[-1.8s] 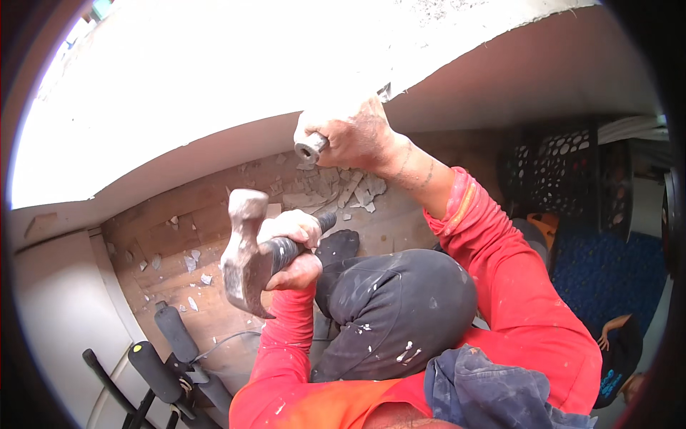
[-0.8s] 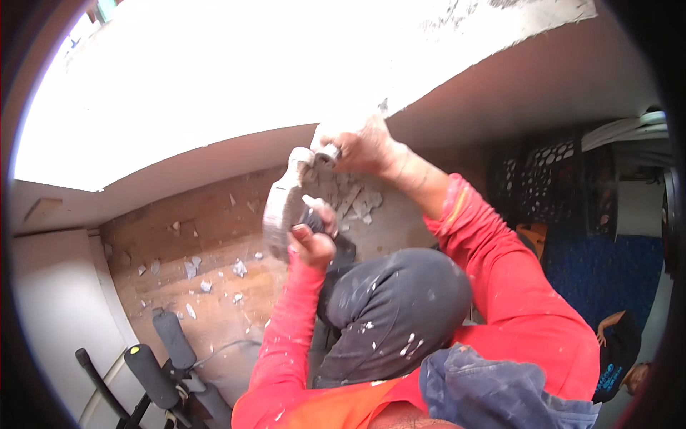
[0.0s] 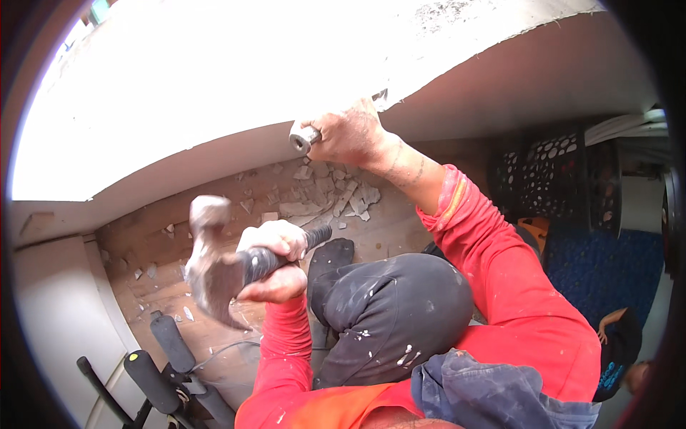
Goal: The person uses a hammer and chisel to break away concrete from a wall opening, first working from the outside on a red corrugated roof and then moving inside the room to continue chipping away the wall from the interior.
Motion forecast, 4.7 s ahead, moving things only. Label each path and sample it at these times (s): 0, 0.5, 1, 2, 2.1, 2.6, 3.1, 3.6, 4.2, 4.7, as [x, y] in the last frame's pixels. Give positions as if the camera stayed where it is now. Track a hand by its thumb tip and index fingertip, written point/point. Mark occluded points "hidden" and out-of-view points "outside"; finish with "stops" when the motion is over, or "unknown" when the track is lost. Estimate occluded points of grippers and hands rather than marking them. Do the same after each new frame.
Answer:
claw hammer with black grip: [247, 266] [253, 267] [242, 225] [251, 263] [254, 257] [288, 207] [279, 251] [287, 275] [298, 268] [264, 313]
steel chisel: [329, 127] [330, 134] [329, 126] [333, 135] [331, 137] [343, 129] [369, 121] [369, 119] [371, 115] [361, 108]
left hand: [232, 306]/[278, 246] [241, 288]/[293, 237] [217, 252]/[278, 219] [236, 311]/[285, 255] [237, 298]/[285, 249] [278, 227]/[312, 219] [281, 295]/[315, 240] [314, 283]/[334, 234] [300, 277]/[339, 244] [326, 307]/[329, 252]
right hand: [311, 136]/[302, 131] [310, 146]/[305, 137] [310, 134]/[304, 126] [313, 146]/[311, 143] [312, 147]/[311, 143] [320, 137]/[322, 136] [335, 128]/[342, 129] [330, 126]/[339, 128] [332, 123]/[338, 125] [322, 119]/[341, 119]

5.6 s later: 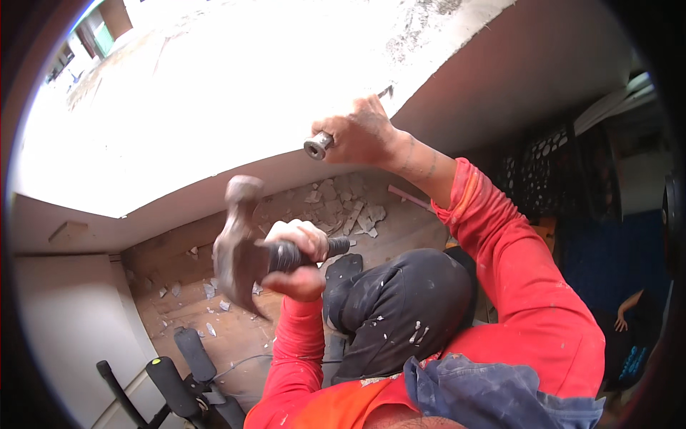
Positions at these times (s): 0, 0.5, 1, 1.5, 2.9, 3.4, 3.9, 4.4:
claw hammer with black grip: [270, 257] [294, 208] [261, 241] [265, 233] [241, 251] [297, 228] [290, 277] [275, 258]
steel chisel: [340, 131] [335, 125] [338, 131] [338, 122] [374, 188] [358, 130] [353, 127] [354, 144]
left hand: [254, 297]/[304, 249] [259, 241]/[316, 225] [240, 263]/[294, 237] [246, 270]/[301, 235] [243, 261]/[268, 248] [292, 256]/[327, 234] [297, 288]/[331, 235] [271, 281]/[313, 239]
right hand: [323, 138]/[319, 134] [315, 137]/[312, 130] [319, 132]/[315, 125] [317, 130]/[315, 126] [347, 216]/[359, 211] [337, 143]/[336, 144] [331, 140]/[328, 134] [334, 148]/[334, 146]

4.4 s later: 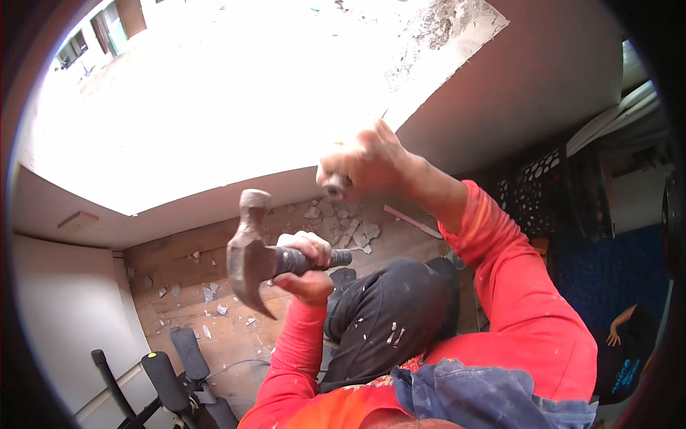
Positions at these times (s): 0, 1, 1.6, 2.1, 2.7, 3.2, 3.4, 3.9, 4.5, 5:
claw hammer with black grip: [277, 261] [258, 270] [187, 286] [213, 188] [221, 190] [228, 186] [230, 188] [230, 197] [323, 120] [244, 233]
steel chisel: [350, 166] [390, 214] [475, 291] [569, 393] [432, 224] [385, 130] [383, 63] [370, 40] [366, 25] [374, 29]
left hand: [272, 279]/[311, 247] [252, 288]/[278, 270] [194, 299]/[211, 298] [231, 204]/[230, 183] [233, 180]/[231, 219] [234, 178]/[241, 221] [234, 180]/[242, 215] [232, 188]/[246, 219] [281, 157]/[361, 155] [240, 208]/[342, 165]
right hand: [333, 169]/[333, 167] [369, 243]/[371, 238] [608, 323]/[601, 341] [475, 381]/[433, 382] [413, 228]/[428, 227] [347, 150]/[369, 142] [337, 59]/[378, 64] [328, 34]/[371, 44] [333, 13]/[369, 24] [346, 30]/[349, 28]

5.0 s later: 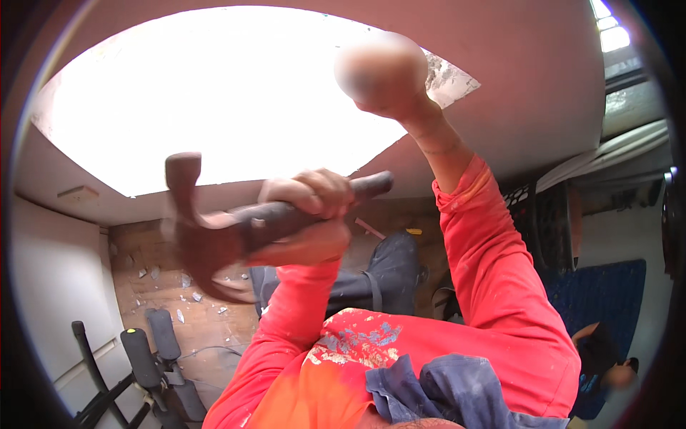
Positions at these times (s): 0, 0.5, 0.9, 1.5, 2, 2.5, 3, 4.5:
claw hammer with black grip: [252, 227] [303, 169] [274, 175] [247, 198] [282, 156] [235, 196] [227, 200] [270, 202]
steel chisel: [373, 77] [366, 82] [368, 68] [364, 69] [365, 73] [369, 94] [358, 86] [384, 84]
left hand: [255, 209]/[328, 187] [283, 185]/[332, 189] [235, 195]/[308, 194] [234, 182]/[321, 168] [246, 166]/[315, 182] [193, 225]/[289, 204] [228, 191]/[308, 179] [256, 236]/[327, 201]
right hand: [351, 75]/[353, 73] [341, 78]/[348, 82] [348, 60]/[357, 66] [345, 62]/[351, 67] [342, 70]/[359, 77] [349, 86]/[354, 87] [342, 81]/[345, 79] [361, 69]/[364, 76]

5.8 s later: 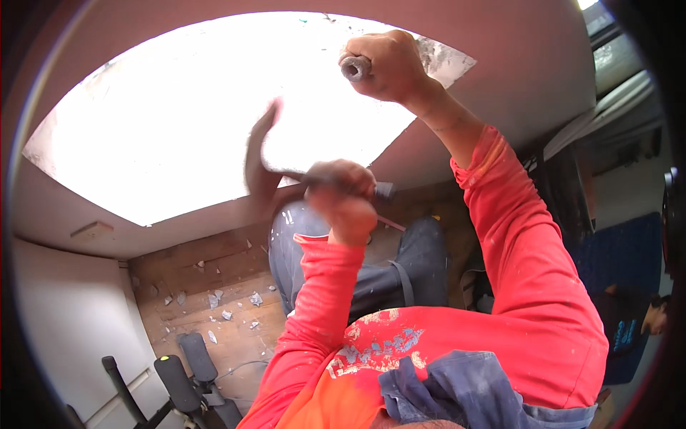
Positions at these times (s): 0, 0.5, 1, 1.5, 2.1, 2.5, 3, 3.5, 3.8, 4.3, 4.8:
claw hammer with black grip: [295, 182] [297, 154] [258, 228] [299, 171] [331, 138] [271, 172] [219, 206] [263, 173] [237, 222] [294, 153] [234, 220]
steel chisel: [370, 66] [368, 64] [377, 75] [372, 64] [368, 66] [364, 66] [347, 82] [351, 75] [355, 69] [346, 74] [353, 75]
left hand: [299, 185]/[349, 175] [288, 171]/[344, 185] [250, 263]/[331, 206] [281, 208]/[348, 181] [304, 188]/[355, 172] [257, 193]/[321, 189] [212, 236]/[285, 191] [241, 198]/[312, 183] [243, 230]/[312, 190] [279, 173]/[334, 176] [248, 224]/[318, 184]
right hand: [345, 62]/[353, 64] [346, 58]/[358, 65] [356, 60]/[358, 65] [353, 64]/[362, 69] [349, 58]/[363, 64] [344, 62]/[352, 67] [330, 77]/[342, 76] [332, 77]/[338, 72] [337, 69]/[343, 69] stops

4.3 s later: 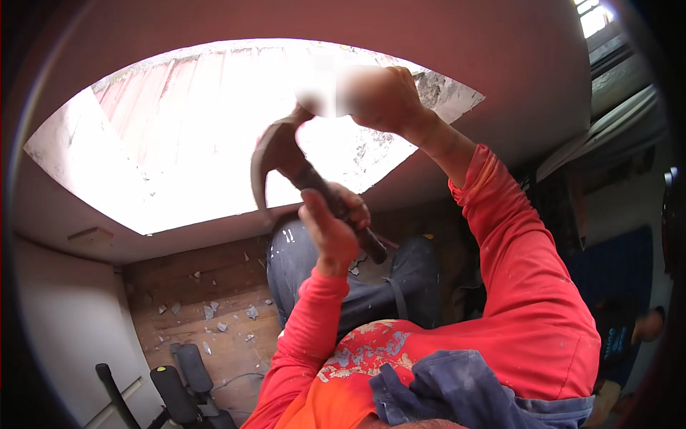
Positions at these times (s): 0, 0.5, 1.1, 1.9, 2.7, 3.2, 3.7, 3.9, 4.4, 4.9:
claw hammer with black grip: [304, 177] [245, 242] [246, 240] [264, 197] [302, 173] [270, 198] [339, 172] [293, 227] [270, 205] [322, 237]
steel chisel: [356, 98] [363, 99] [368, 99] [363, 100] [362, 97] [365, 111] [378, 93] [381, 95] [365, 208] [414, 284]
left hand: [290, 197]/[341, 200] [260, 247]/[328, 208] [264, 232]/[333, 203] [247, 216]/[313, 208] [280, 197]/[340, 198] [250, 218]/[322, 212] [319, 211]/[363, 200] [320, 217]/[363, 201] [262, 214]/[310, 225] [326, 231]/[329, 258]
right hand: [351, 96]/[355, 95] [348, 95]/[353, 96] [351, 94]/[356, 97] [346, 99]/[351, 98] [348, 93]/[356, 95] [348, 104]/[355, 107] [360, 84]/[368, 90] [361, 85]/[367, 91] [355, 221]/[357, 214] [398, 281]/[410, 285]

